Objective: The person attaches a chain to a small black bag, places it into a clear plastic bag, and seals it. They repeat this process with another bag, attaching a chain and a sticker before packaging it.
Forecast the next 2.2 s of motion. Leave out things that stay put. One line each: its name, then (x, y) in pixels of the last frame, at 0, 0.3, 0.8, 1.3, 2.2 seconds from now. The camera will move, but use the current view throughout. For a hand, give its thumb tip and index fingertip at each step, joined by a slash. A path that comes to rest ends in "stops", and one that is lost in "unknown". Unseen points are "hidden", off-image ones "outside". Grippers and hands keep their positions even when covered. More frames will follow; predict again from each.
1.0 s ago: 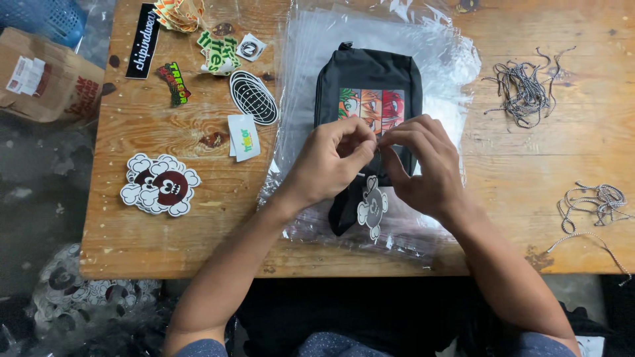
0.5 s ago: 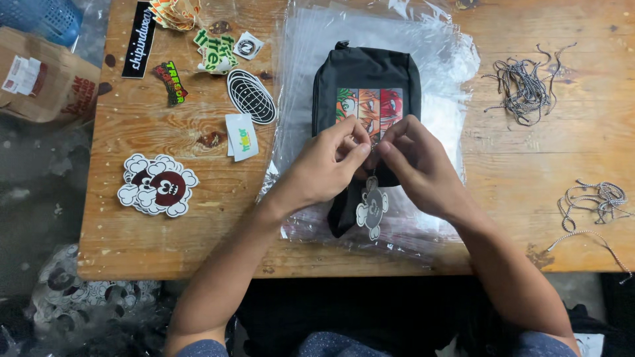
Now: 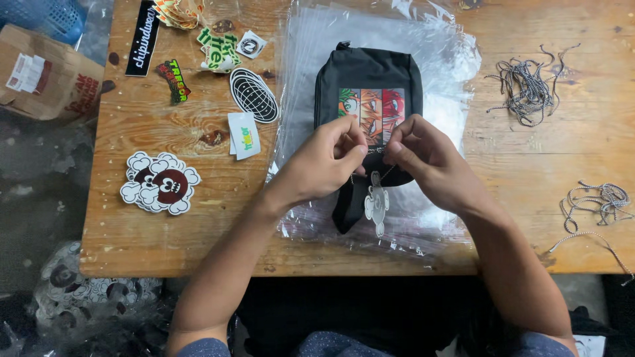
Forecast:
black pouch with anime print: (369, 111) (369, 111) (369, 111) (364, 118) (446, 145)
skull and crossbones tag: (377, 204) (376, 204) (376, 204) (377, 142) (447, 193)
thin silver ball chain: (377, 159) (376, 159) (359, 169) (359, 169) (423, 255)
left hand: (365, 148)/(368, 147) (360, 150)/(361, 152) (352, 127)/(354, 127) (336, 110)/(328, 110) (424, 195)/(386, 145)
right hand: (391, 148)/(389, 145) (389, 148)/(388, 145) (369, 235)/(388, 186) (404, 151)/(376, 90) (462, 211)/(449, 184)

